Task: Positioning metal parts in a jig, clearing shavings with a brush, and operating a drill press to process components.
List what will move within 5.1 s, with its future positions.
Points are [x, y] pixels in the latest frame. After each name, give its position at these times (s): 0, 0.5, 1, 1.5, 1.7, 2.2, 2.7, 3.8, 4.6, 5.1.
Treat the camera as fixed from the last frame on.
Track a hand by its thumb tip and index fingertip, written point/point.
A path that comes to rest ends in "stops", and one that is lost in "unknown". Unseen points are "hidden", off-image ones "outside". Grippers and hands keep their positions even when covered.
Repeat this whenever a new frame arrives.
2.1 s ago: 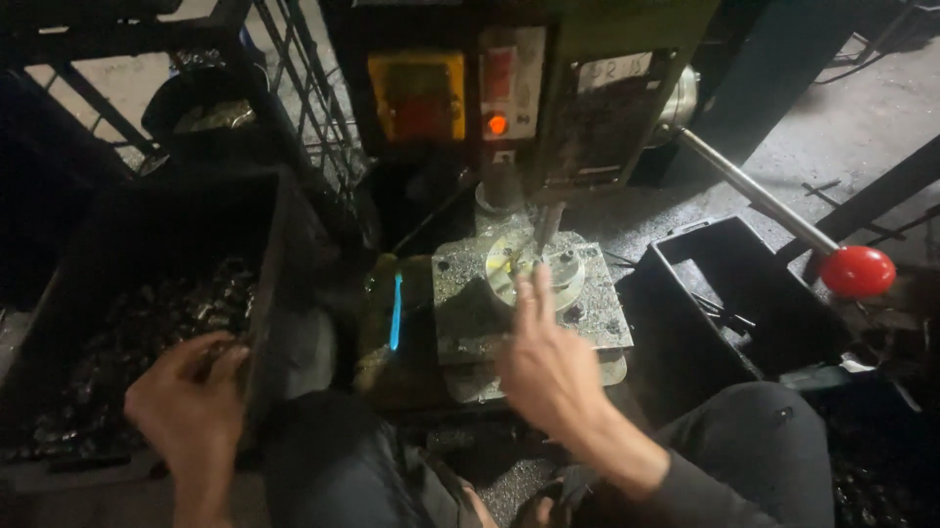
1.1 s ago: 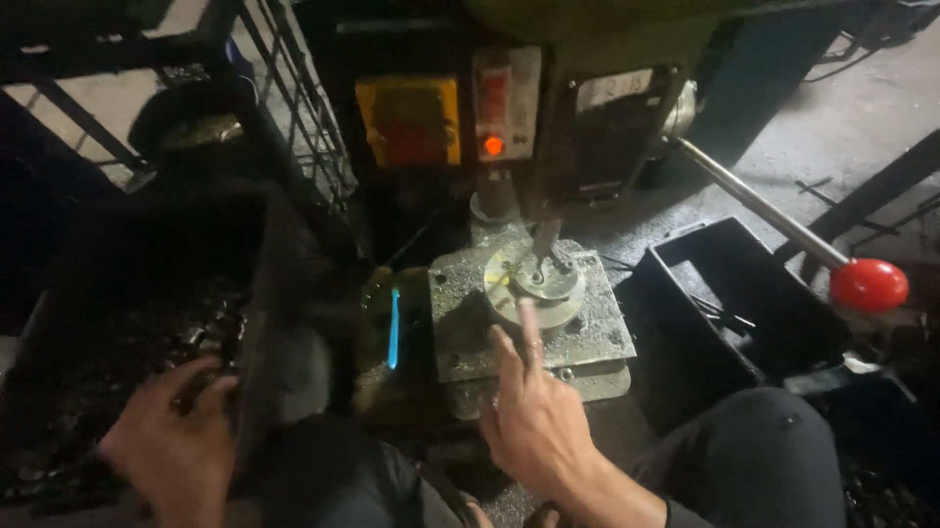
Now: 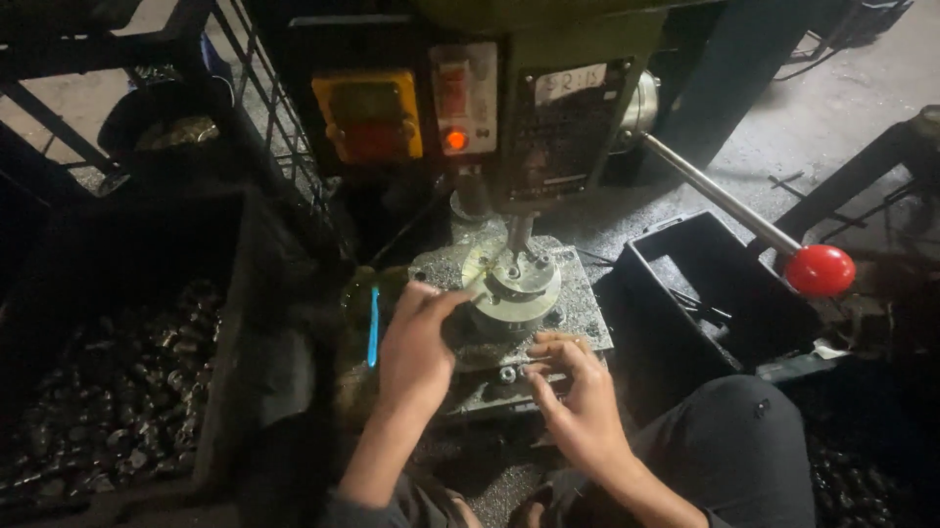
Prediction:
small metal part: [514, 273] [514, 273] [510, 273] [503, 276] [482, 287] hidden hidden hidden hidden hidden
left hand: [431, 339]/[464, 302] [449, 291]/[463, 231] [505, 300]/[509, 264] [505, 279]/[507, 270] [504, 300]/[501, 284] [824, 452]/[840, 407] [442, 398]/[450, 349] [458, 378]/[454, 364] stops
right hand: [533, 380]/[526, 360] [547, 379]/[548, 341] [553, 361]/[560, 320] [553, 365]/[565, 337] [592, 397]/[585, 376] [595, 439]/[572, 424] [526, 303]/[530, 244] [535, 339]/[510, 277] [520, 316]/[505, 277] [515, 331]/[511, 272]

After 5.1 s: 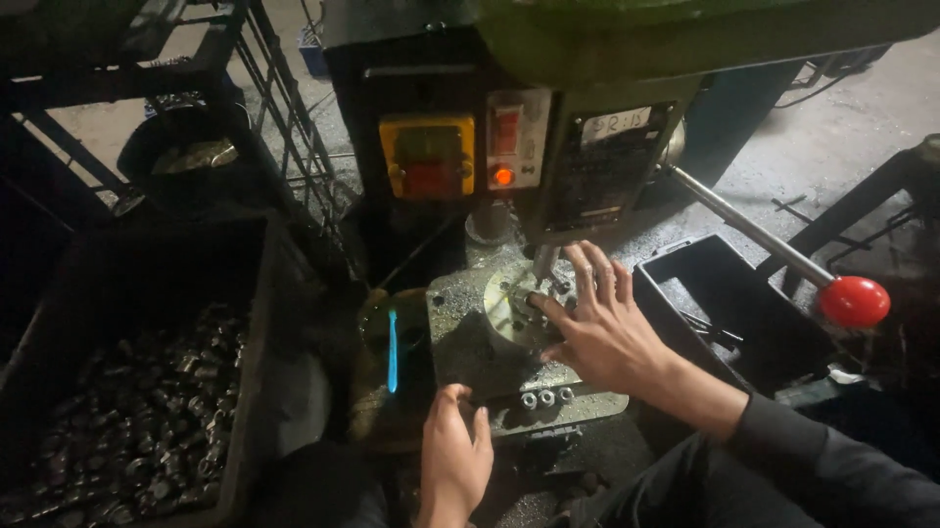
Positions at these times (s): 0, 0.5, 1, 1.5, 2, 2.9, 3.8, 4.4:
blue toothbrush: [392, 349] [392, 349] [392, 349] [392, 349] [392, 349] [392, 349] [395, 338] [392, 330]
small metal part: [466, 405] [465, 406] [492, 315] [505, 297] [491, 300] [542, 289] stops
left hand: [481, 408]/[471, 393] [476, 410]/[471, 392] [492, 333]/[486, 283] [501, 309]/[487, 246] [492, 314]/[475, 251] [521, 290]/[535, 277] [409, 357]/[373, 343] [395, 385]/[385, 336]
right hand: [538, 355]/[534, 296] [548, 343]/[527, 294] [590, 363]/[591, 332] [572, 353]/[559, 302] [553, 355]/[571, 270] [606, 359]/[603, 325] [619, 372]/[609, 363] [623, 416]/[616, 408]

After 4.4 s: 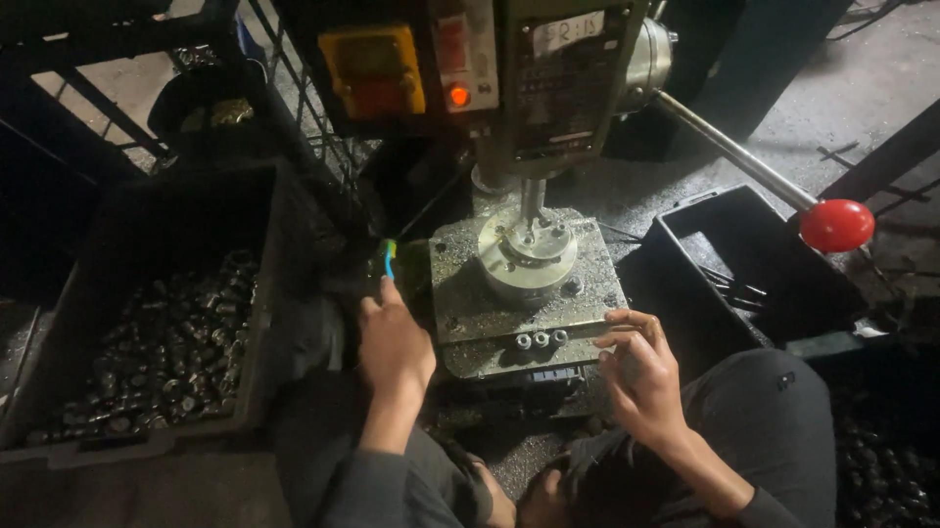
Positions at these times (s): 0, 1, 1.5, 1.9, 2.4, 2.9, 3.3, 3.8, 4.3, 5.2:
blue toothbrush: [389, 273] [510, 255] [513, 268] [494, 276] [390, 267] [397, 280] [394, 289] stops
drill press feed handle with red knob: [749, 161] hidden hidden [710, 109] [691, 131] [625, 151] stops
left hand: [393, 324]/[383, 280] [504, 305]/[507, 268] [503, 315]/[506, 275] [485, 324]/[489, 280] [400, 322]/[376, 271] [407, 304]/[365, 276] [278, 295]/[232, 272] [184, 357]/[163, 358] [182, 378]/[163, 380] [196, 369]/[169, 377]

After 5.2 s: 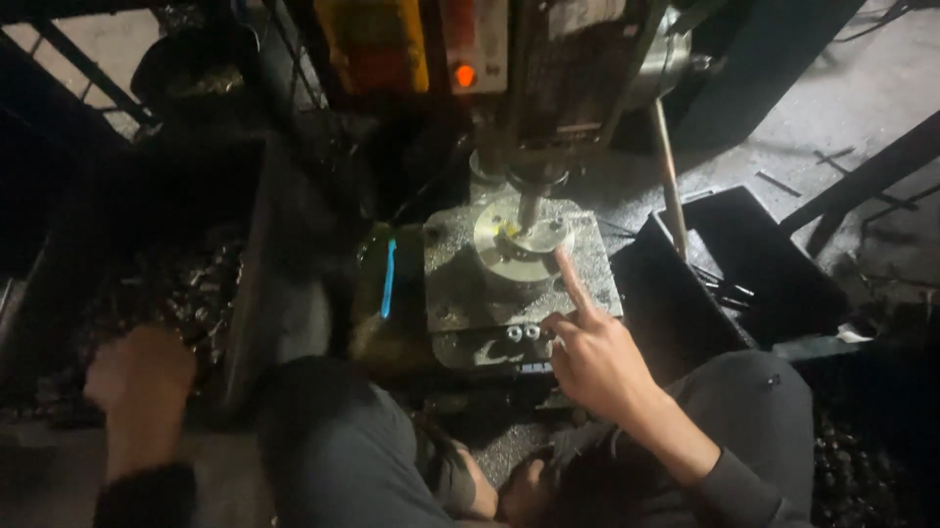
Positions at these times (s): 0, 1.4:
left hand: [177, 350]/[149, 358] [435, 324]/[474, 276]
right hand: [564, 341]/[545, 335] [550, 316]/[560, 270]

